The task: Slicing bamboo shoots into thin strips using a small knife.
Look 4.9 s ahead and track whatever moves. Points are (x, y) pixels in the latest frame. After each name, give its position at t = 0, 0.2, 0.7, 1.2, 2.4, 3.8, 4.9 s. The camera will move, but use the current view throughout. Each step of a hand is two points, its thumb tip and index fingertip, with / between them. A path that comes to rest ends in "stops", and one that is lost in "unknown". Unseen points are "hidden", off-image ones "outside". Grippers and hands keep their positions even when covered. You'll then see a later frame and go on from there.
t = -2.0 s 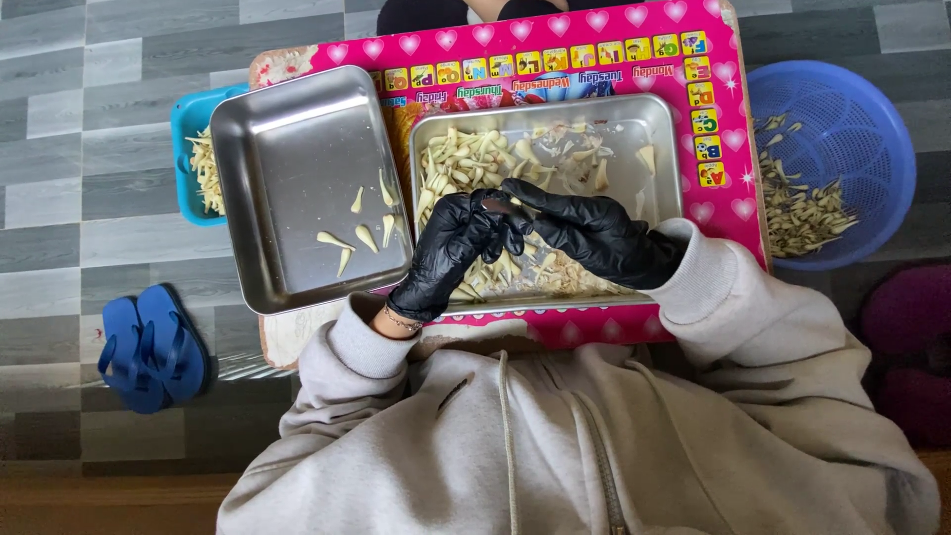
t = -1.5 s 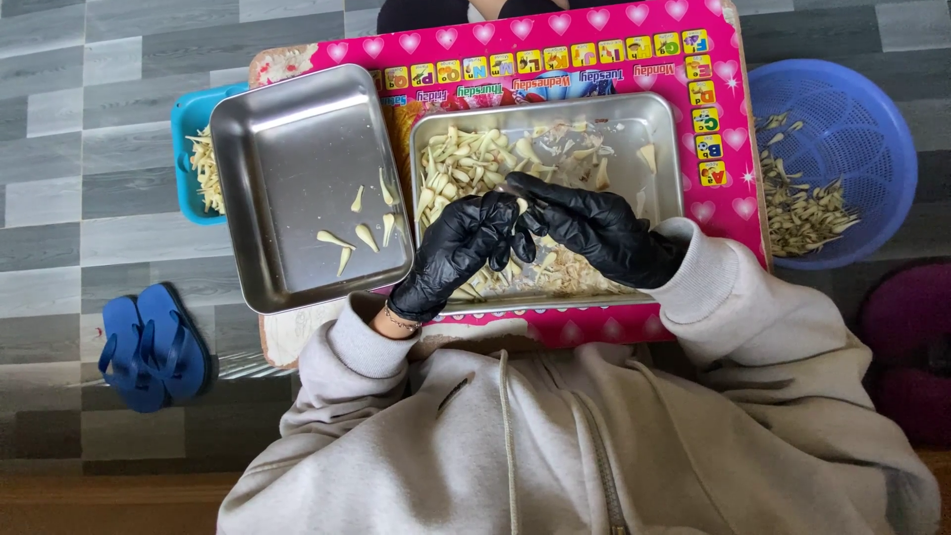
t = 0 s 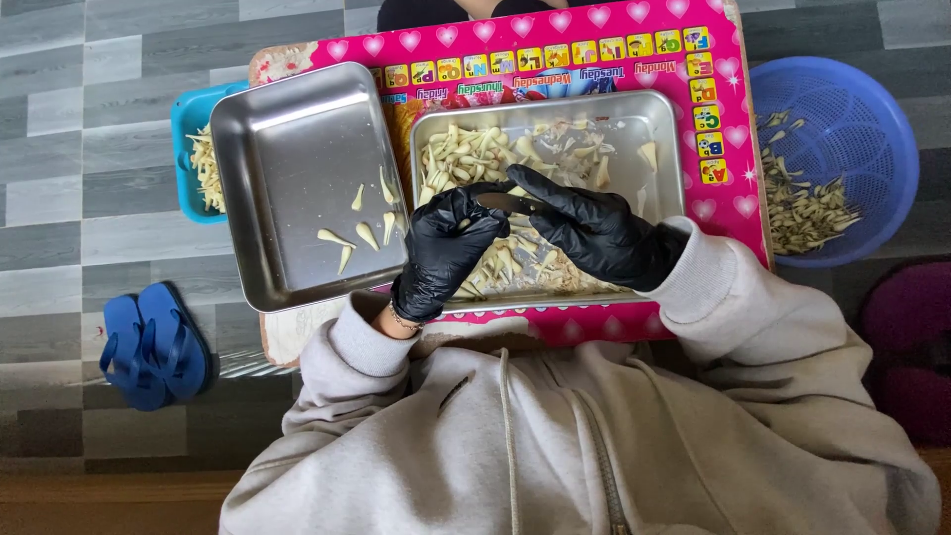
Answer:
small knife: (513, 204) (513, 202) (509, 197) (511, 187) (514, 196) (524, 173) (513, 204)
pale bamboo shoot tip: hidden hidden hidden (499, 196) (489, 194) (522, 190) hidden
left hand: (510, 216)/(496, 204) (518, 215)/(504, 200) (520, 210)/(504, 198) (520, 209)/(510, 197) (521, 203)/(514, 240) (508, 211)/(528, 201) (517, 227)/(521, 250)
right hand: (524, 216)/(514, 173) (535, 214)/(524, 178) (534, 212)/(519, 190) (548, 217)/(520, 176) (545, 219)/(525, 174) (568, 187)/(542, 165) (529, 227)/(520, 186)

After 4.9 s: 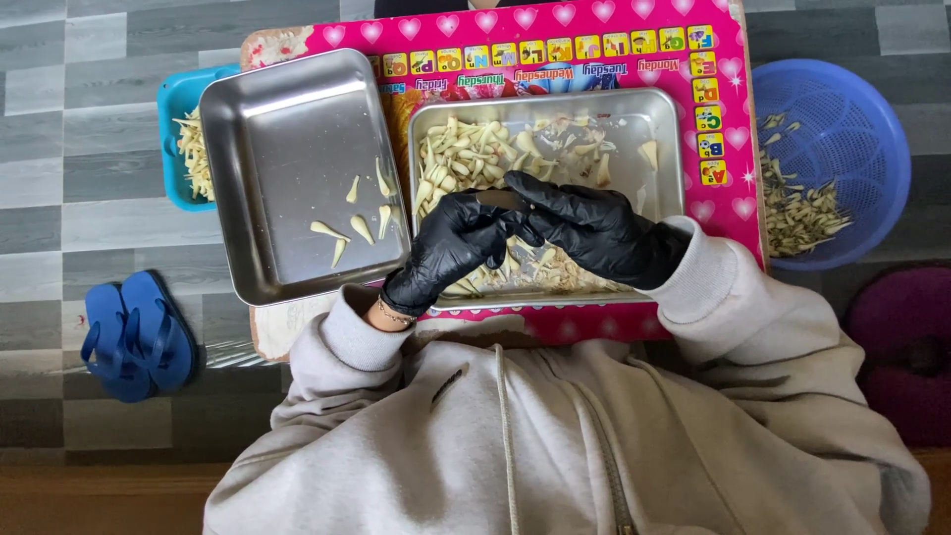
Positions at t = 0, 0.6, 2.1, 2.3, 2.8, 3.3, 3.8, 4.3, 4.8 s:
small knife: (510, 199) (511, 215) (511, 200) (509, 187) (529, 174) (525, 176) (537, 168) (491, 260) (513, 244)
pale bamboo shoot tip: hidden hidden (523, 215) (502, 207) (338, 143) (339, 156) (328, 187) stops
left hand: (513, 222)/(517, 246) (505, 230)/(518, 229) (505, 246)/(511, 213) (493, 230)/(491, 201) (307, 178)/(326, 200) (353, 164)/(345, 195) (475, 210)/(512, 169) (517, 206)/(512, 141) (515, 206)/(496, 153)
right hand: (525, 223)/(517, 181) (537, 231)/(523, 199) (548, 209)/(516, 180) (541, 226)/(515, 186) (538, 200)/(530, 173) (553, 212)/(532, 174) (561, 203)/(536, 164) (516, 272)/(496, 224) (527, 252)/(516, 196)

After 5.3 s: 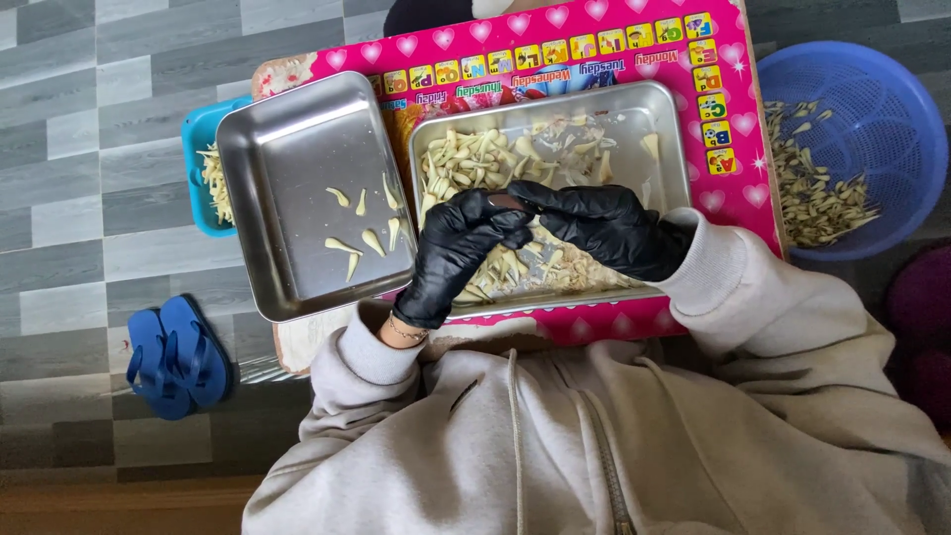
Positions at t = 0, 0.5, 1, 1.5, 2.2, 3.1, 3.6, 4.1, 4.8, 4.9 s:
left hand: (520, 225)/(514, 215) (508, 226)/(509, 220) (498, 232)/(503, 209) (503, 212)/(506, 210) (509, 230)/(513, 213) (517, 221)/(510, 197) (500, 188)/(499, 175) (523, 203)/(504, 178) (519, 193)/(503, 159) (522, 200)/(504, 172)
right hand: (557, 214)/(535, 191) (550, 228)/(517, 195) (555, 216)/(532, 205) (553, 200)/(528, 179) (549, 218)/(532, 190) (546, 208)/(524, 191) (553, 211)/(534, 201) (561, 209)/(537, 191) (554, 235)/(523, 209) (557, 226)/(524, 206)

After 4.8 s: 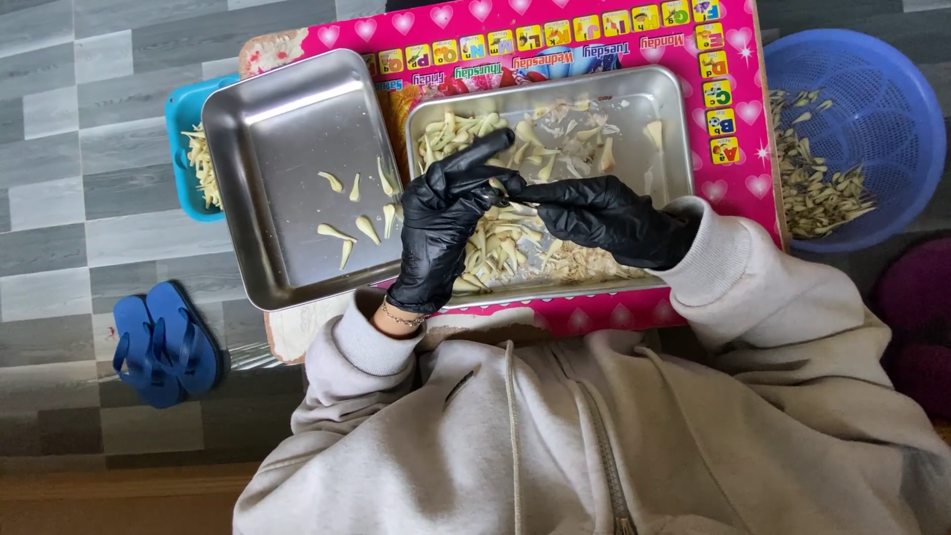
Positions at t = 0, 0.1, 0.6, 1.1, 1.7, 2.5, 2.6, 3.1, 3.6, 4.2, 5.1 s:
small knife: (523, 201) (521, 199) (521, 195) (525, 191) (528, 184) (520, 163) (524, 151) (522, 167) (520, 190) (514, 217) (512, 225)
slender pale bamboo shoot tip: (498, 186) (496, 187) (497, 186) (504, 188) (525, 196) (528, 187) (530, 185) (530, 185) (523, 191) (513, 191) (505, 186)
left hand: (519, 184)/(503, 147) (522, 191)/(504, 161) (529, 184)/(506, 173) (495, 195)/(502, 170) (515, 211)/(519, 192) (505, 221)/(519, 209) (519, 221)/(523, 210) (516, 216)/(520, 206) (509, 208)/(504, 212) (499, 225)/(518, 210) (495, 213)/(499, 201)
right hand: (553, 227)/(522, 200) (557, 218)/(523, 197) (562, 223)/(530, 193) (556, 205)/(538, 183) (561, 202)/(549, 185) (549, 192)/(537, 155) (558, 186)/(543, 153) (564, 189)/(550, 162) (538, 193)/(526, 138) (542, 220)/(525, 177) (532, 231)/(519, 201)

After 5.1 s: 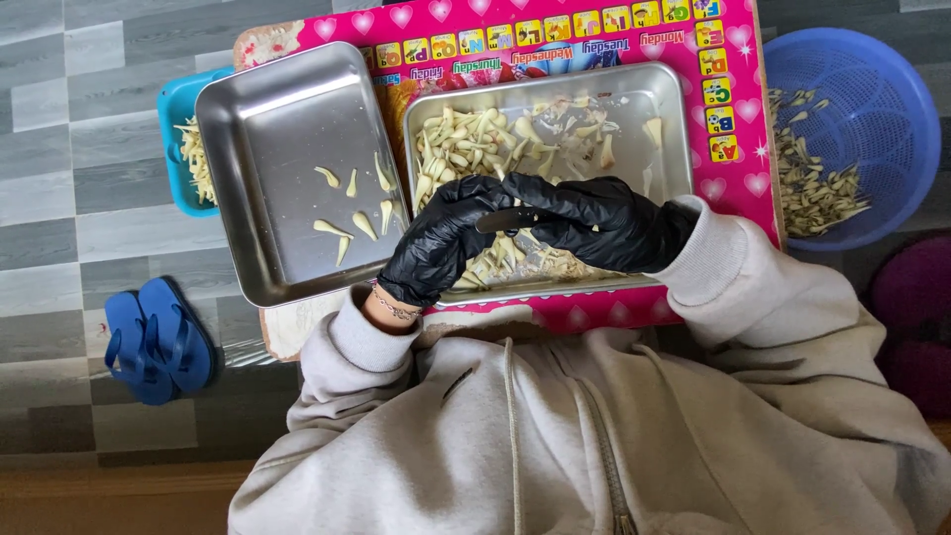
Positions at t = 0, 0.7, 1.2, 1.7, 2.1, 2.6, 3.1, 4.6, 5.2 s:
small knife: (510, 218) (510, 224) (512, 222) (512, 225) (511, 226) (508, 224) (510, 218) (533, 134) (534, 123)
slender pale bamboo shoot tip: (502, 178) (497, 196) (494, 192) (494, 192) (495, 194) (497, 194) (494, 187) (347, 143) (350, 174)
left hand: (492, 206)/(496, 193) (509, 227)/(514, 196) (489, 214)/(484, 195) (493, 213)/(490, 198) (492, 214)/(492, 204) (489, 243)/(504, 207) (490, 206)/(494, 201) (377, 158)/(370, 165) (436, 177)/(436, 171)
right hand: (530, 225)/(518, 193) (536, 232)/(524, 204) (534, 228)/(522, 193) (538, 229)/(526, 202) (536, 230)/(524, 206) (538, 229)/(527, 205) (541, 222)/(522, 180) (569, 155)/(543, 145) (560, 157)/(552, 140)

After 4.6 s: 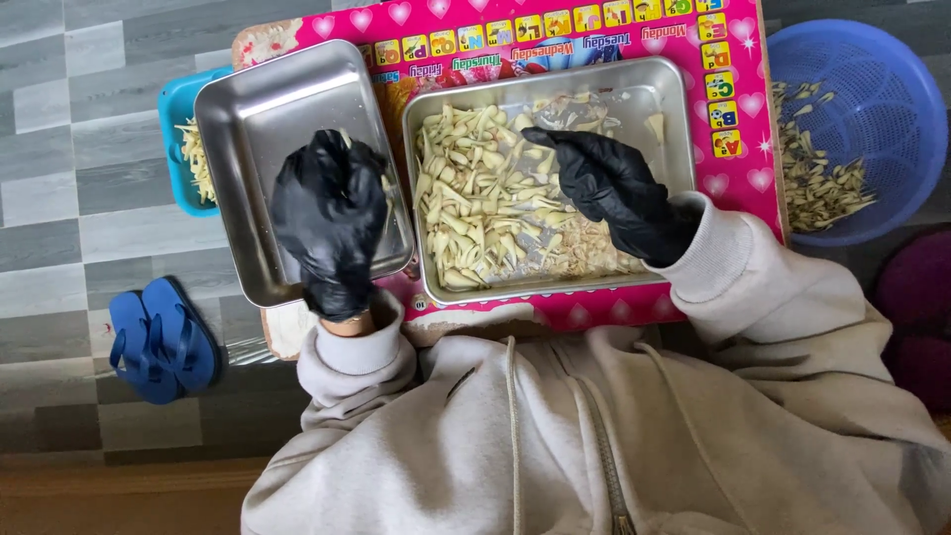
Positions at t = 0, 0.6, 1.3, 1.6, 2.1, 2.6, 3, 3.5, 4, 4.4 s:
small knife: (535, 128) (536, 117) (520, 149) (510, 170) (505, 177) (508, 185) (509, 177) (514, 174) (510, 180) (517, 174)
slender pale bamboo shoot tip: (346, 140) (350, 171) (354, 206) stops
small pale bamboo shoot piece: hidden hidden (461, 201) (467, 205) (467, 208) (465, 208) (467, 211) (470, 215) (470, 220) (477, 221)
left hand: (377, 154)/(370, 161) (436, 173)/(436, 166) (491, 187)/(500, 176) (504, 190)/(503, 171) (500, 195)/(503, 179) (513, 209)/(501, 149) (505, 203)/(497, 200) (506, 199)/(507, 180) (510, 212)/(509, 189) (517, 212)/(503, 188)
right hand: (571, 149)/(545, 139) (562, 152)/(554, 134) (553, 172)/(542, 157) (548, 201)/(518, 164) (551, 209)/(524, 178) (548, 211)/(513, 177) (556, 206)/(527, 172) (545, 198)/(518, 161) (543, 198)/(530, 166) (551, 193)/(535, 164)

